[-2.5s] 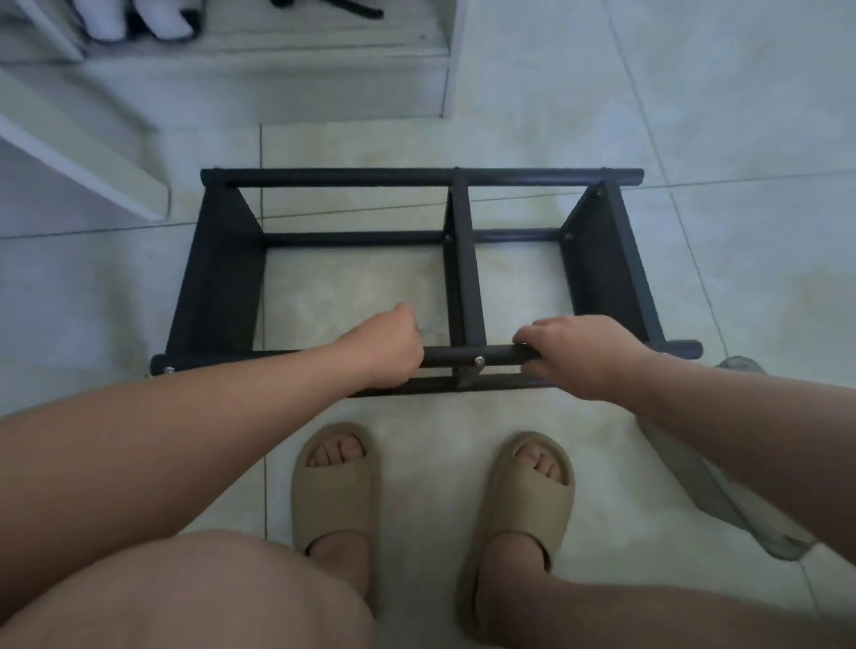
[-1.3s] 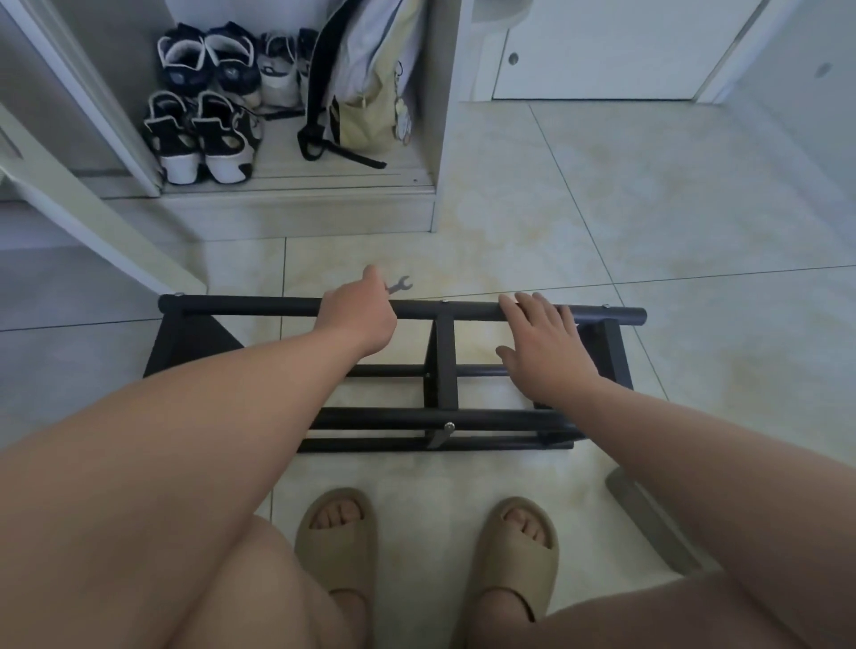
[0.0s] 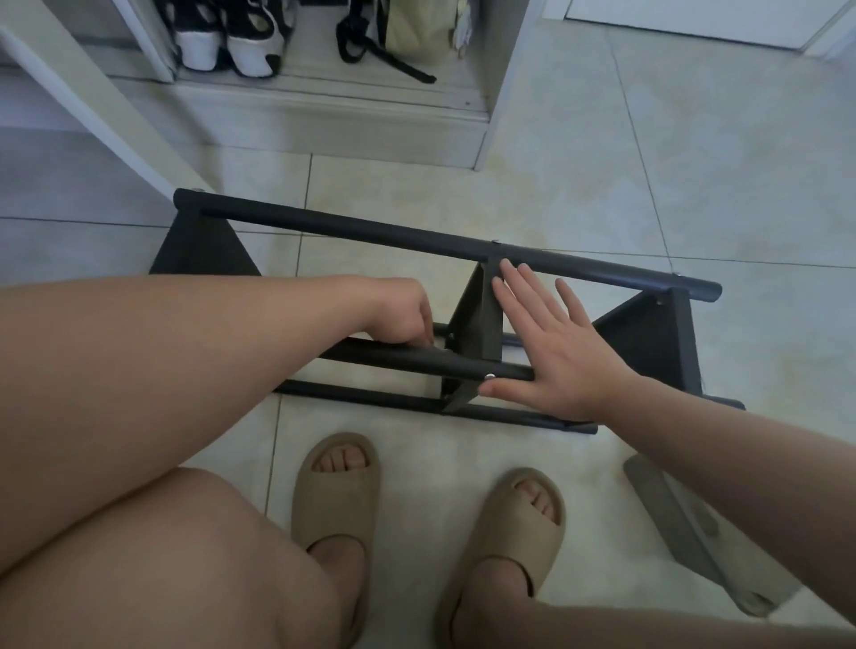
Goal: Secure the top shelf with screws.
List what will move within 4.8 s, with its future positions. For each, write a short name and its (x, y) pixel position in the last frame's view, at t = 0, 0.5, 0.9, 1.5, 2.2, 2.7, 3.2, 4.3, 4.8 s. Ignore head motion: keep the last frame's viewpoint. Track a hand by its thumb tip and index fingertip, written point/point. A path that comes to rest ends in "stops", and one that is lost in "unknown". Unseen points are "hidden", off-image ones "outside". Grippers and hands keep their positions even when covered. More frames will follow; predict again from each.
small silver wrench: hidden (454, 344) (466, 324) (470, 322) (469, 322) (468, 324) (468, 322) (462, 349) (455, 345)
left hand: (426, 344)/(431, 347) (445, 336)/(450, 337) (468, 329)/(469, 328) (470, 320)/(471, 323) (464, 321)/(464, 326) (466, 323)/(468, 326) (466, 319)/(466, 324) (447, 352)/(450, 361) (452, 343)/(454, 345)

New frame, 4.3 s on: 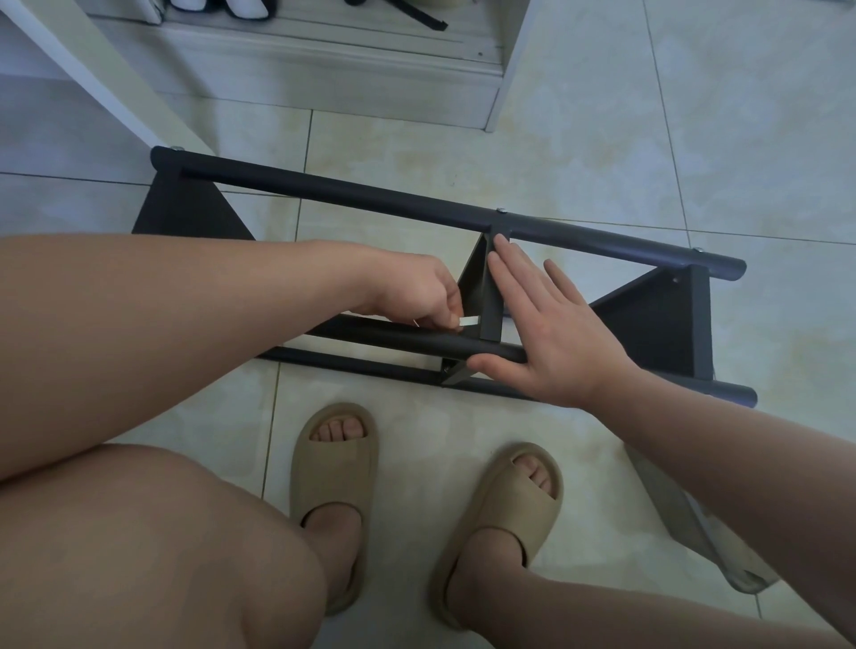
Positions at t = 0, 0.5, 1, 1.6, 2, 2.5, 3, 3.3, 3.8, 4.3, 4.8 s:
small silver wrench: (465, 321) (459, 316) (473, 291) (472, 292) (472, 296) (472, 302) (469, 307) (468, 313) (468, 322) (471, 303) (475, 285)
left hand: (450, 323)/(453, 333) (456, 314)/(458, 317) (475, 291)/(475, 296) (476, 293)/(475, 292) (477, 296)/(473, 303) (474, 296)/(471, 305) (463, 300)/(464, 309) (459, 311)/(460, 320) (456, 327)/(454, 335) (464, 295)/(475, 299) (479, 280)/(475, 279)

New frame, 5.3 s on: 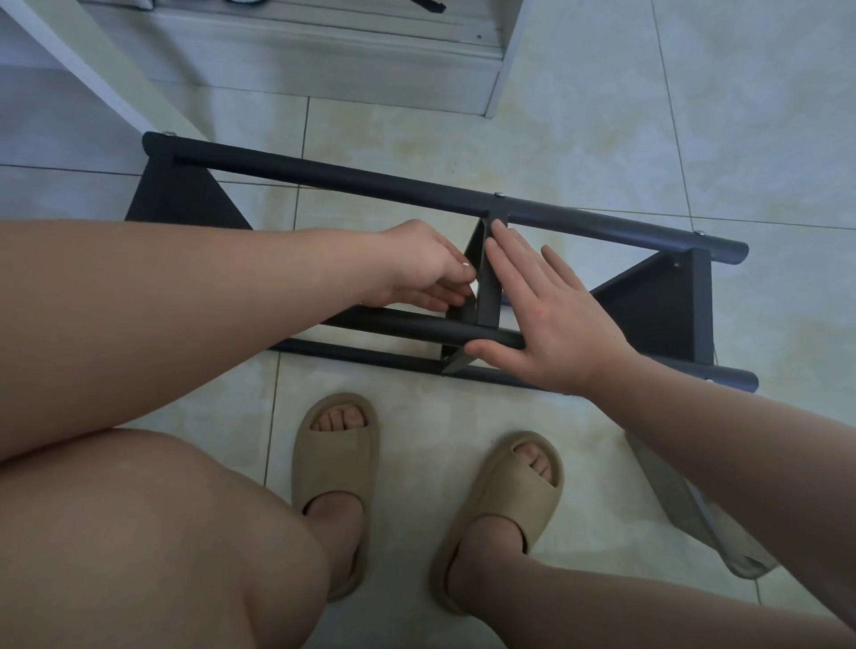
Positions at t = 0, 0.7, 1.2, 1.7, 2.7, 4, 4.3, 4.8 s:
black three-tier shelf rack: (468, 285) (469, 285) (468, 285) (467, 285) (459, 284) (452, 263) (446, 264) (444, 251)
small silver wrench: (471, 277) (472, 284) (469, 289) (464, 298) (431, 302) (432, 128) (433, 131) (438, 250)
left hand: (473, 273)/(471, 275) (472, 277)/(469, 282) (462, 279)/(464, 287) (451, 293)/(453, 302) (411, 304)/(406, 325) (412, 127)/(413, 131) (414, 130)/(415, 134) (426, 246)/(427, 251)
right hand: (467, 340)/(494, 240) (467, 341)/(494, 241) (466, 340)/(493, 241) (466, 339)/(494, 242) (480, 353)/(501, 244) (529, 168)/(527, 162) (515, 175)/(519, 159) (489, 296)/(501, 245)

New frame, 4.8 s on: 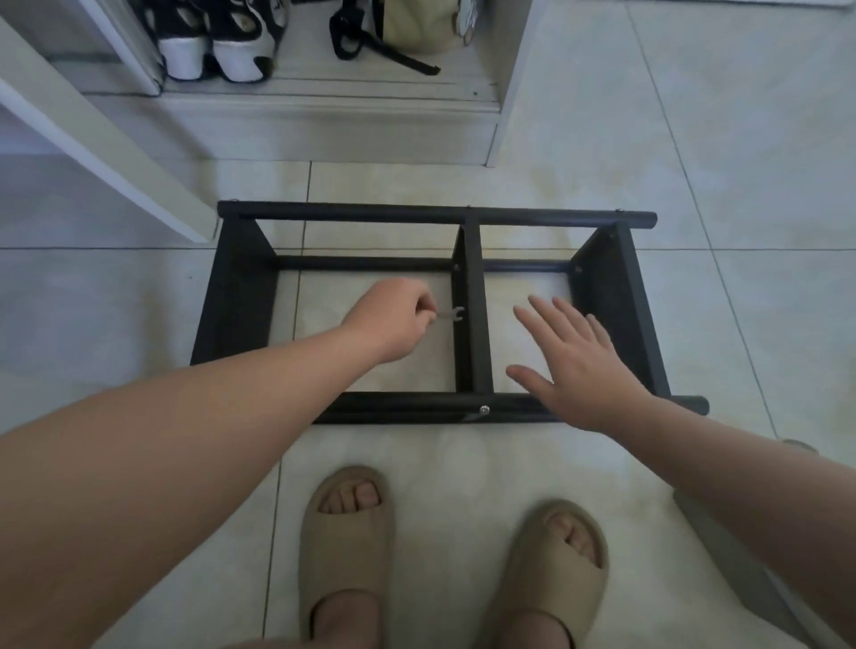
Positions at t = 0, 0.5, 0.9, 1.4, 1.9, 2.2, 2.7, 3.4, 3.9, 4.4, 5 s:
small silver wrench: (448, 314) (450, 392) (454, 395) (464, 371) (464, 359) (466, 358) (464, 361) (463, 362) (463, 364) (463, 374) (461, 388)
left hand: (435, 311)/(436, 316) (450, 392)/(451, 390) (452, 393)/(451, 392) (461, 366)/(463, 369) (469, 355)/(470, 357) (466, 354)/(471, 356) (466, 355)/(468, 359) (466, 357)/(466, 361) (464, 358)/(464, 367) (453, 371)/(456, 379) (456, 391)/(453, 399)
right hand: (508, 363)/(516, 305) (473, 418)/(476, 332) stops

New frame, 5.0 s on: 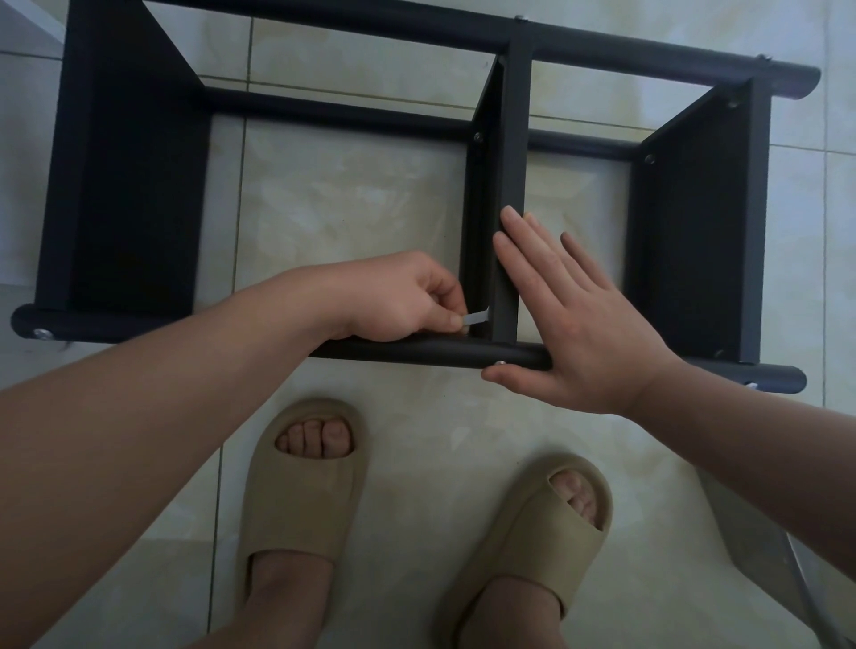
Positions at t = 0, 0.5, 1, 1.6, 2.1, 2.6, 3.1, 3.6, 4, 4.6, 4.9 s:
small silver wrench: (472, 318) (467, 308) (480, 281) (479, 281) (479, 284) (479, 280) (476, 286) (476, 301) (473, 311) (472, 319) (474, 311)
left hand: (463, 322)/(459, 335) (462, 310)/(472, 304) (485, 281)/(484, 286) (487, 279)/(486, 285) (485, 285)/(483, 288) (486, 280)/(484, 285) (478, 284)/(483, 294) (465, 296)/(473, 309) (460, 314)/(469, 323) (462, 325)/(467, 330) (468, 304)/(477, 303)

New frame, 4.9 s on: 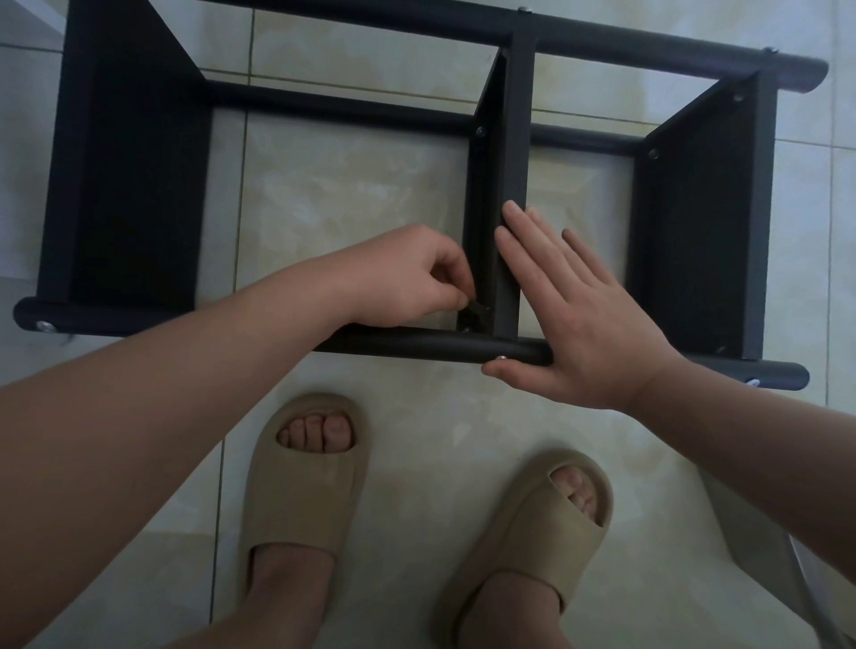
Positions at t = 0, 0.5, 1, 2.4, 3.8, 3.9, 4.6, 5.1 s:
small silver wrench: (475, 306) (480, 276) (483, 273) (482, 275) (474, 310) (473, 312) (423, 302) (719, 431)
left hand: (469, 300)/(478, 298) (487, 274)/(487, 280) (486, 265)/(492, 277) (485, 268)/(484, 278) (459, 310)/(464, 323) (463, 316)/(463, 329) (403, 289)/(409, 299) outside
right hand: (481, 355)/(505, 230) (483, 355)/(506, 231) (481, 355)/(505, 231) (480, 353)/(506, 229) (482, 352)/(507, 230) (481, 354)/(507, 229) (506, 356)/(528, 233) outside

